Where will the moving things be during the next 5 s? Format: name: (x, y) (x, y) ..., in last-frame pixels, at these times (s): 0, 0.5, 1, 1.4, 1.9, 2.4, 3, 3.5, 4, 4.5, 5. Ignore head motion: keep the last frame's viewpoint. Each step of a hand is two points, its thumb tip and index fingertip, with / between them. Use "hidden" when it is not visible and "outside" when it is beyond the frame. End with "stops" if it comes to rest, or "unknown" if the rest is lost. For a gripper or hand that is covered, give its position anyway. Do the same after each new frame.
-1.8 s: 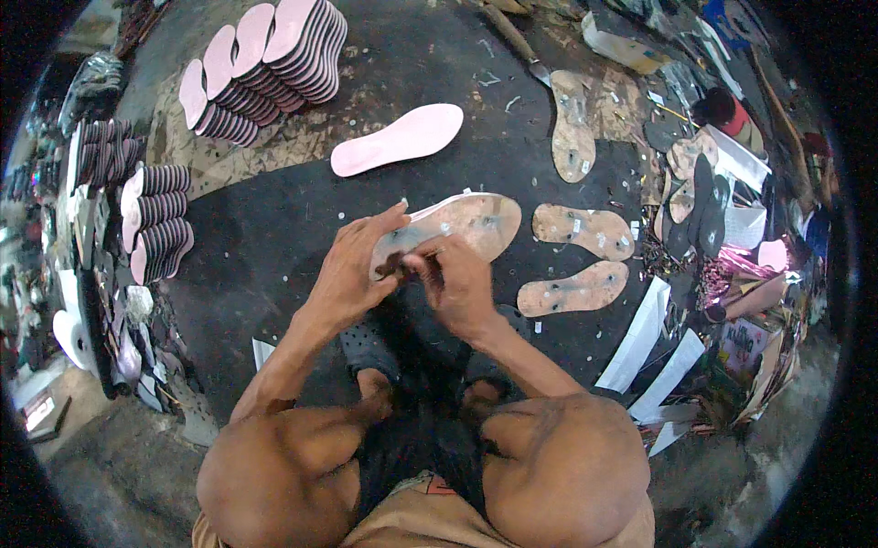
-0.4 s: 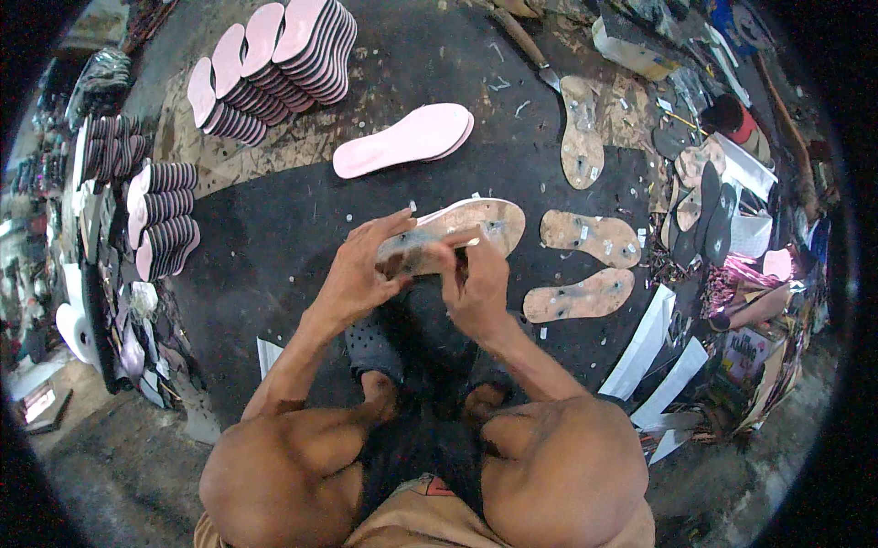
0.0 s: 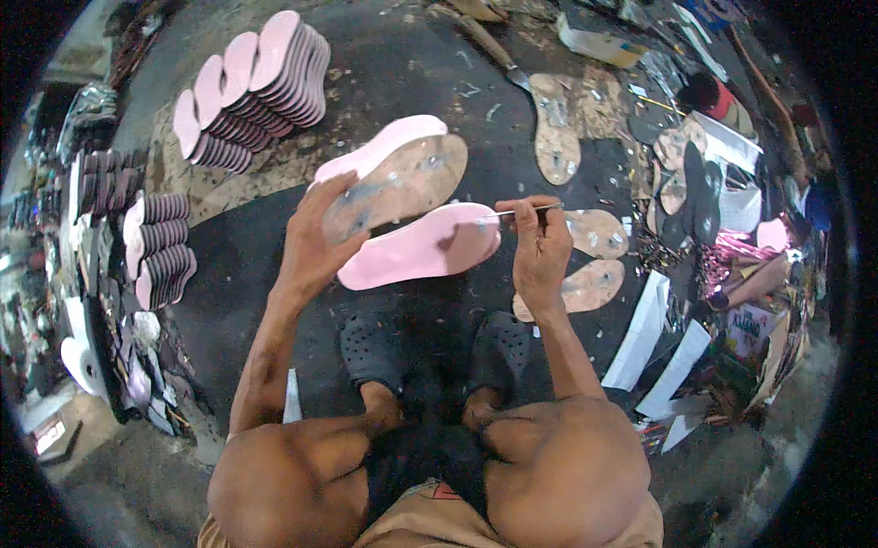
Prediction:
brown sole-shaped template: (395, 188) (429, 246) (441, 239) (397, 184) (426, 241) (427, 246) (415, 198) (430, 243) (431, 244) (422, 245) (427, 229)
thin marking pen: (521, 211) (512, 214) (493, 228) (475, 240) (510, 211) (493, 226) (471, 246) (549, 231) (520, 235) (483, 229) (502, 232)
pink foam sole: (418, 249) (402, 210) (386, 172) (374, 144) (378, 156) (378, 156) hidden hidden hidden hidden hidden
left hand: (363, 238)/(351, 182) (388, 289)/(389, 231) (391, 288)/(385, 218) (368, 238)/(360, 184) (392, 289)/(389, 231) (396, 291)/(390, 228) (376, 249)/(376, 202) (379, 259)/(383, 229) (394, 277)/(398, 253) (391, 279)/(391, 239) (385, 255)/(372, 206)
right hand: (518, 204)/(514, 209) (506, 209)/(509, 213) (392, 239)/(398, 232) (447, 244)/(449, 244) (507, 204)/(507, 209) (463, 220)/(469, 215) (436, 251)/(443, 248) (550, 223)/(544, 227) (517, 227)/(513, 231) (454, 229)/(461, 226) (415, 256)/(423, 251)

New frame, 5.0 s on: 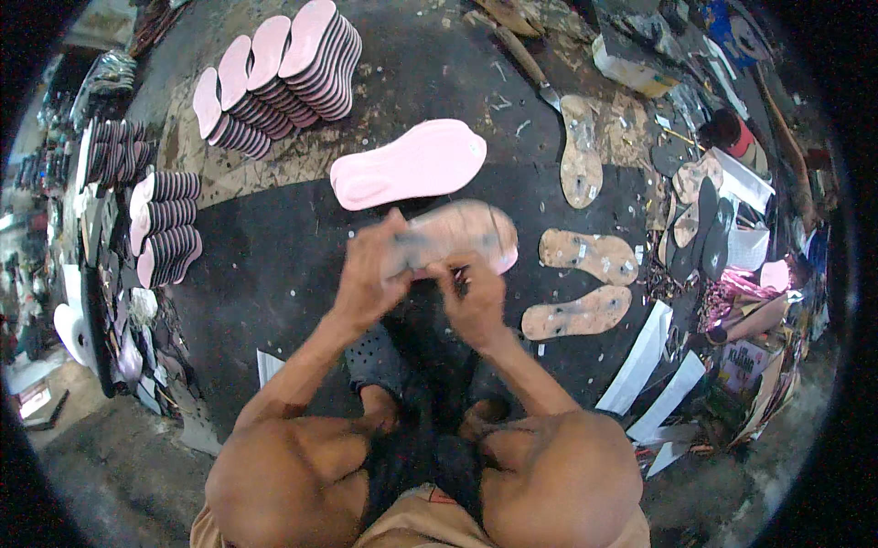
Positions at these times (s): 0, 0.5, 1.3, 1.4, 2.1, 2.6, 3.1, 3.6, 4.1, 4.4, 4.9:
brown sole-shaped template: (450, 238) (440, 253) (477, 248) (476, 248) (443, 249) (448, 252) (469, 246) (430, 166) (450, 249) (449, 250) (458, 247)
thin marking pen: (524, 250) (539, 254) hidden hidden (551, 253) (531, 250) (539, 243) (546, 236) (536, 254) (543, 253) (555, 251)
pink foam sole: hidden hidden hidden hidden hidden hidden hidden (429, 130) (408, 154) stops
left hand: (405, 259)/(398, 209) (404, 285)/(404, 233) (414, 283)/(408, 219) (413, 283)/(409, 221) (405, 278)/(402, 227) (418, 283)/(417, 227) (417, 281)/(413, 225) (387, 207)/(384, 156) (417, 281)/(422, 236) (419, 279)/(421, 231) (416, 286)/(414, 226)
right hand: (437, 265)/(445, 261) (547, 245)/(542, 248) (431, 236)/(436, 234) (418, 243)/(424, 240) (553, 244)/(548, 247) (519, 245)/(525, 248) (421, 246)/(429, 243) (550, 230)/(546, 230) (530, 249)/(531, 253) (505, 245)/(512, 245) (426, 256)/(432, 251)

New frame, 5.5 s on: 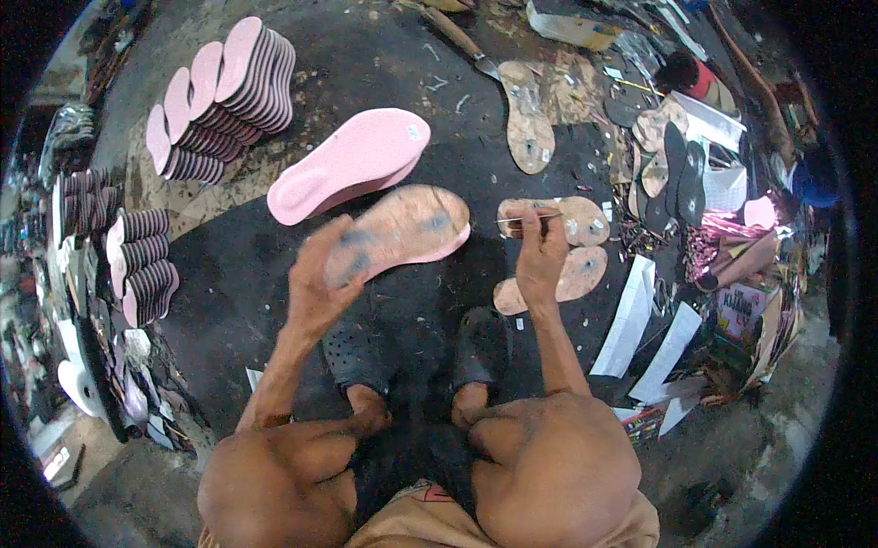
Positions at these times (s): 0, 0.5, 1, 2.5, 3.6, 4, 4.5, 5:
brown sole-shaped template: (398, 232) (409, 240) (437, 232) (531, 237) stops
thin marking pen: (525, 218) (481, 227) hidden hidden hidden hidden hidden hidden
stack of pink and black soles: hidden hidden hidden (390, 233) (419, 239) (347, 266) (170, 327) (165, 320)
left hand: (360, 266)/(345, 217) (379, 276)/(371, 230) (381, 278)/(363, 226) (380, 245)/(346, 196) (381, 272)/(376, 227) (355, 277)/(306, 218) (158, 344)/(171, 323) (149, 337)/(165, 310)
right hand: (523, 210)/(517, 213) (479, 220)/(482, 223) (376, 233)/(382, 230) (443, 215)/(461, 186) (450, 231)/(449, 202) (360, 292)/(370, 210) (490, 251)/(498, 213) (538, 243)/(537, 202)

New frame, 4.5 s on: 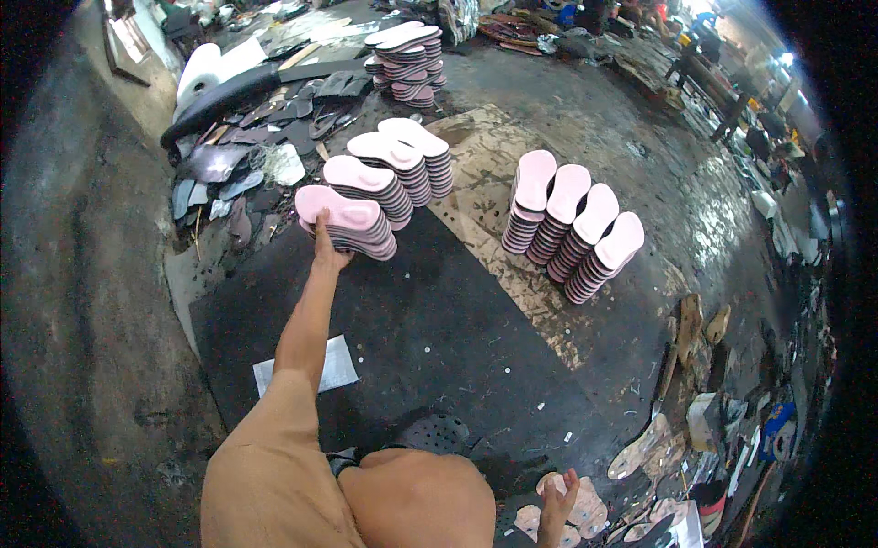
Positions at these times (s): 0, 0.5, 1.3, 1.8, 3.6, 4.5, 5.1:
brown sole-shaped template: (576, 504) (576, 504) (576, 504) (576, 504) (560, 497) (608, 471) (550, 440)
stack of pink and black soles: (606, 256) (606, 256) (608, 253) (592, 351) (534, 437) (596, 474) hidden
left hand: (323, 211)/(342, 216) (319, 191)/(345, 200) (575, 303)/(552, 283) (554, 344)/(544, 335) (541, 446)/(553, 425) (560, 491)/(603, 454) (506, 434)/(547, 427)
right hand: (550, 483)/(572, 471) (571, 506)/(594, 488) (617, 253)/(619, 244) (616, 380)/(620, 365) (588, 518)/(594, 512) (633, 492)/(644, 482) (587, 469)/(592, 464)

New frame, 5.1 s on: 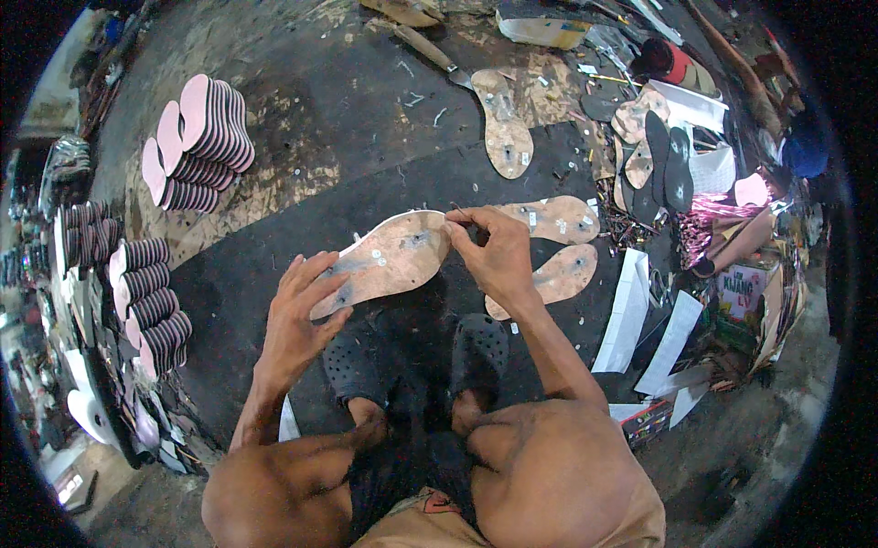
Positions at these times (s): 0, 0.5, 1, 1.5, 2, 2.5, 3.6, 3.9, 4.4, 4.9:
brown sole-shaped template: (384, 260) (382, 266) (400, 250) (351, 214) (380, 257) (404, 245) (377, 259) (374, 260) (375, 245) (376, 256)
thin marking pen: hidden (461, 214) (462, 218) (463, 223) (466, 211) hidden (457, 213) (435, 222) (402, 279) (470, 207)
left hand: (343, 316)/(344, 272) (352, 312)/(330, 241) (349, 312)/(329, 242) (318, 276)/(299, 218) (346, 307)/(337, 249) (353, 311)/(335, 243) (347, 307)/(337, 245) (351, 306)/(333, 240) (341, 284)/(326, 228) (348, 302)/(337, 246)
right hand: (452, 226)/(456, 213) (437, 224)/(441, 215) (339, 266)/(342, 251) (444, 228)/(447, 226) (458, 205)/(464, 208) (353, 250)/(358, 240) (445, 210)/(454, 211) (392, 231)/(402, 223) (365, 286)/(372, 278) (465, 203)/(464, 207)

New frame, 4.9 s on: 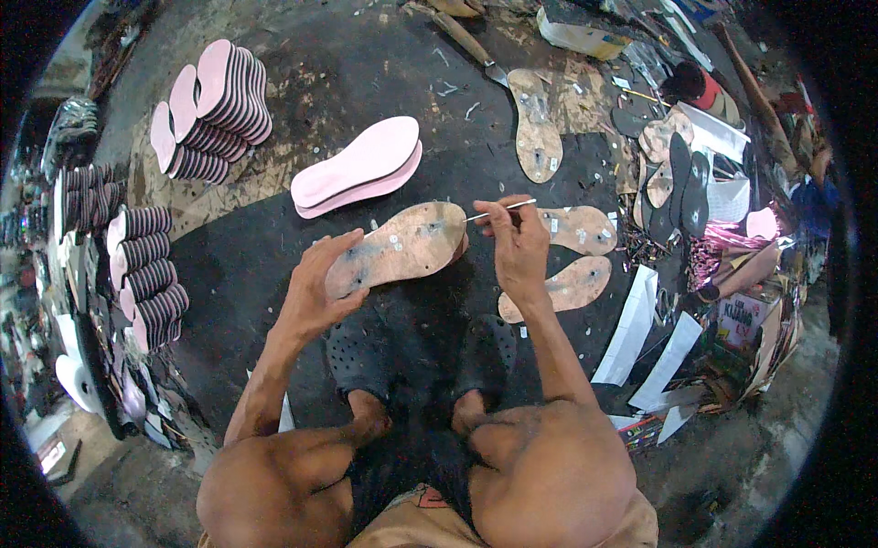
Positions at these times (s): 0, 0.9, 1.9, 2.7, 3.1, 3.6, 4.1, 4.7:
brown sole-shaped template: (398, 248) (394, 255) (400, 251) (403, 244) (362, 170) (400, 255) (402, 248) (419, 242)
thin marking pen: (499, 210) (435, 217) (481, 212) (400, 251) (486, 211) (495, 236) (488, 233) hidden
pink foam sole: hidden hidden hidden hidden (364, 139) (354, 169) stops
left hand: (362, 293)/(358, 234) (366, 296)/(356, 226) (364, 293)/(362, 239) (363, 292)/(358, 228) (327, 211)/(332, 183) (363, 286)/(362, 250) (368, 284)/(369, 257) (367, 290)/(349, 232)
right hand: (495, 205)/(493, 209) (396, 232)/(404, 223) (480, 205)/(482, 208) (365, 265)/(372, 258) (484, 210)/(483, 213) (494, 228)/(491, 231) (486, 224)/(485, 230) (370, 238)/(375, 231)

